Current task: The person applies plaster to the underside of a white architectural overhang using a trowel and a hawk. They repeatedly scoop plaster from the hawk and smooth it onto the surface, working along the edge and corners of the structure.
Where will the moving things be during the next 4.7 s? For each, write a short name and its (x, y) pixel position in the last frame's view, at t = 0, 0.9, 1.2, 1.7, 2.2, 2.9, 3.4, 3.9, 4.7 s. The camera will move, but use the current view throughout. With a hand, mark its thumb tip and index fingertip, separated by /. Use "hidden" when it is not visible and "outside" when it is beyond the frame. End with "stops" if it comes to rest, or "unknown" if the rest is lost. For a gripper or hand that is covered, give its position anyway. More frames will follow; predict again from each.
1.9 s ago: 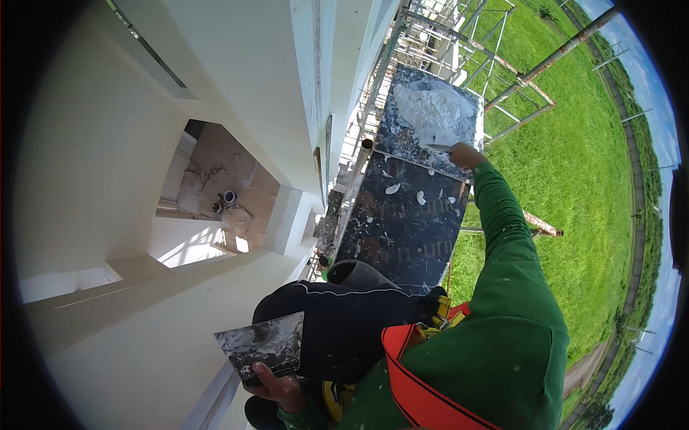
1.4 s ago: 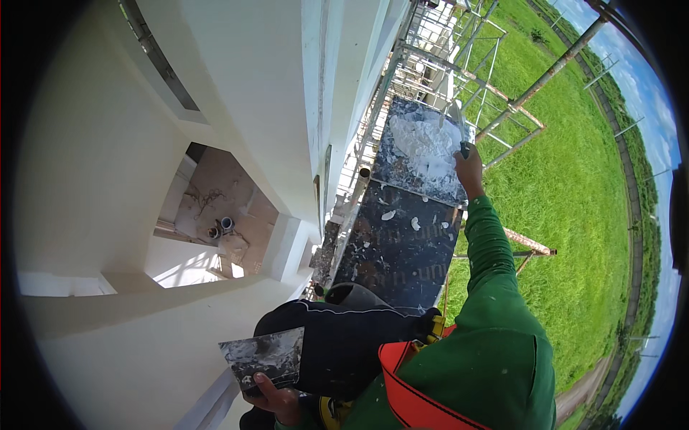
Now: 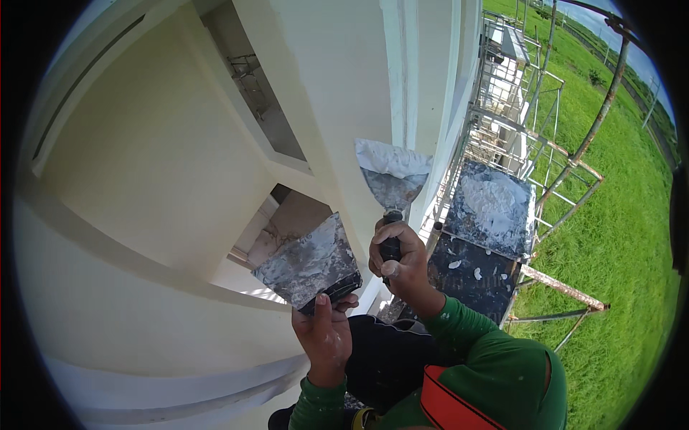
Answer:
putty knife with black handle: (393, 183) (277, 343) (278, 338) (210, 359) hidden hidden hidden hidden hidden
rectangular steel scraper blade: (310, 264) (319, 420) (368, 368) (355, 142) (190, 48) hidden hidden hidden hidden
left hand: (321, 297)/(308, 279) (317, 365)/(325, 349) (309, 363)/(318, 350) (244, 410)/(265, 394) unknown
right hand: (377, 269)/(379, 244) (338, 411)/(324, 402) (383, 357)/(356, 345) (385, 140)/(383, 132) (186, 58)/(199, 43) unknown

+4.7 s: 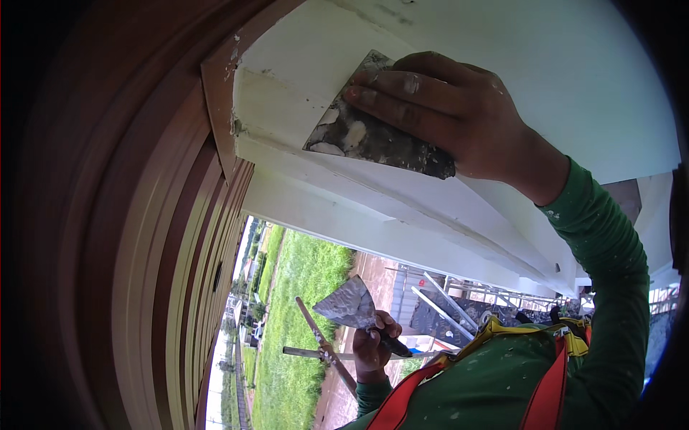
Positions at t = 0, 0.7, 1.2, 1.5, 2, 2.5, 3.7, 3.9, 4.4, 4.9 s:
putty knife with black handle: (351, 306) (362, 304) (389, 283) (406, 282) (435, 289) (425, 297) (408, 298) (411, 300) (419, 296) (427, 291)
rectangular steel scraper blade: (375, 124) (340, 95) (463, 175) (535, 234) (575, 276) (528, 224) (542, 225) (547, 250) (549, 230) (553, 235)
left hand: (373, 332)/(381, 324) (381, 331)/(389, 324) (406, 317)/(416, 309) (423, 313)/(438, 293) (444, 318)/(456, 295) (433, 323)/(444, 303) (420, 321)/(428, 313) (422, 322)/(430, 315) (424, 316)/(435, 305) (428, 310)/(443, 298)
right hand: (393, 123)/(348, 87) (379, 95)/(324, 69) (479, 183)/(450, 156) (543, 247)/(539, 216) (577, 288)/(576, 274) (545, 250)/(541, 237) (552, 229)/(548, 217) (556, 251)/(556, 243) (553, 236)/(554, 217) (556, 231)/(562, 222)

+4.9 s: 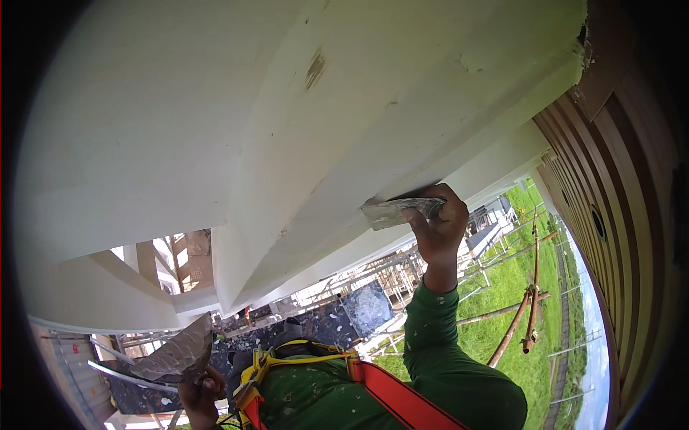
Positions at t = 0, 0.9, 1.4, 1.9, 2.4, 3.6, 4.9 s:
putty knife with black handle: (181, 356) (217, 317) (230, 333) (228, 337) (231, 330) (217, 328) (233, 339)
rectangular steel scraper blade: (402, 212) (408, 204) (404, 198) (406, 203) (348, 286) (332, 258) (383, 279)
left hand: (210, 381)/(208, 354) (248, 343)/(243, 327) (259, 349)/(255, 336) (253, 354)/(258, 352) (251, 351)/(254, 349) (237, 351)/(240, 355) (241, 344)/(243, 343)
right hand: (408, 208)/(418, 199) (411, 204)/(425, 183) (413, 201)/(427, 175) (410, 206)/(429, 186) (358, 289)/(360, 278) (350, 261)/(344, 255) (408, 280)/(388, 260)

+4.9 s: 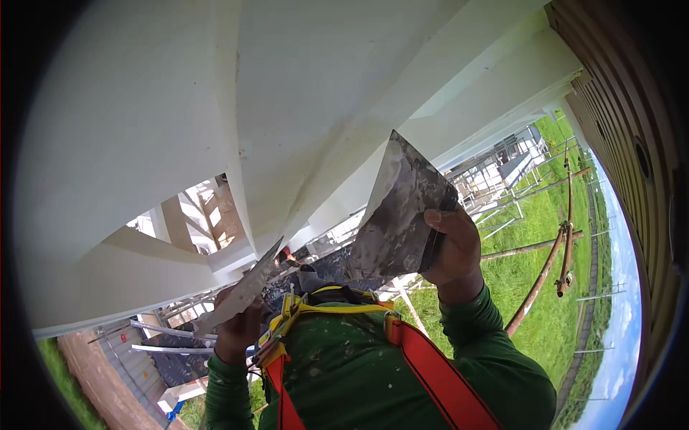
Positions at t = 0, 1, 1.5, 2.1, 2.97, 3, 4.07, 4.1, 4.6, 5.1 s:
putty knife with black handle: (243, 293) (182, 287) (264, 270) (292, 290) (265, 300) (265, 300) (246, 289) (245, 289) (247, 288) (253, 289)
rectangular steel scraper blade: (402, 212) (337, 252) (354, 230) (350, 289) hidden (606, 21) (557, 106) (574, 97) (555, 45) hidden
left hand: (252, 298)/(255, 297) (195, 321)/(221, 308) (258, 306)/(283, 304) (271, 295)/(276, 256) (269, 303)/(264, 283) (269, 303)/(264, 283) (253, 300)/(254, 293) (253, 300)/(254, 293) (255, 303)/(256, 293) (261, 302)/(260, 291)
right hand: (431, 213)/(406, 189) (352, 271)/(342, 275) (360, 256)/(356, 240) (366, 269)/(343, 258) unknown

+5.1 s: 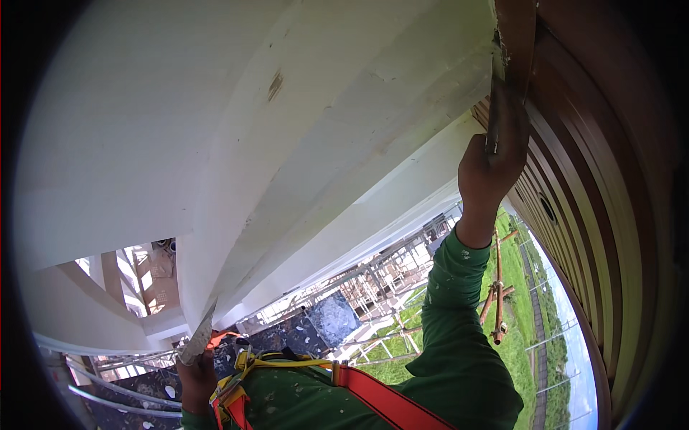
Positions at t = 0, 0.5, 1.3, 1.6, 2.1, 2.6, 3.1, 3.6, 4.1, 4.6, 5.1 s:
putty knife with black handle: (198, 339) (194, 338) (192, 332) (191, 330) (201, 330) (191, 335) (189, 327) (191, 332) (189, 324) (188, 331) (192, 322)
rectangular steel scraper blade: (494, 97) (404, 199) (486, 106) (479, 106) (478, 137) (484, 115) (442, 183) (441, 137) (474, 148) (397, 166) (486, 137)
right hand: (486, 134)/(499, 85) (406, 220)/(405, 182) (471, 123)/(499, 84) (467, 125)/(492, 80) (475, 159)/(485, 112) (479, 134)/(493, 86) (440, 195)/(448, 154) (436, 144)/(451, 109) (473, 164)/(483, 119) (393, 171)/(404, 143) (479, 156)/(494, 109)

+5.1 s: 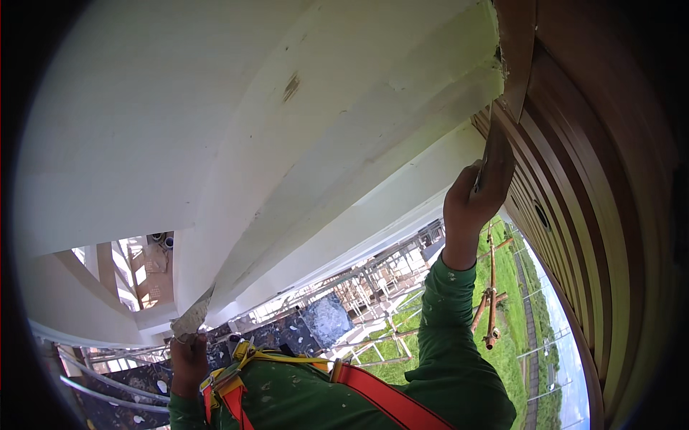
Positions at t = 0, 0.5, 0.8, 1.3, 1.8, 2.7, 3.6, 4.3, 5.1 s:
putty knife with black handle: (193, 317) (191, 324) (189, 319) (192, 327) (193, 321) (185, 321) (184, 328) (173, 330) (146, 342)
rectangular steel scraper blade: (486, 150) (468, 126) (476, 159) (397, 179) (496, 129) (388, 184) (474, 129) (312, 295) (179, 302)
left hand: (201, 338)/(199, 336) (201, 342)/(199, 338) (198, 341)/(197, 338) (201, 345)/(200, 341) (203, 341)/(201, 336) (195, 337)/(193, 333) (195, 348)/(193, 339) (186, 348)/(186, 346) (161, 367)/(178, 370)
right hand: (478, 168)/(494, 126) (458, 144)/(482, 101) (473, 181)/(482, 132) (390, 196)/(409, 155) (492, 150)/(503, 104) (389, 202)/(402, 159) (470, 144)/(487, 105) (316, 301)/(309, 283) (179, 328)/(172, 307)

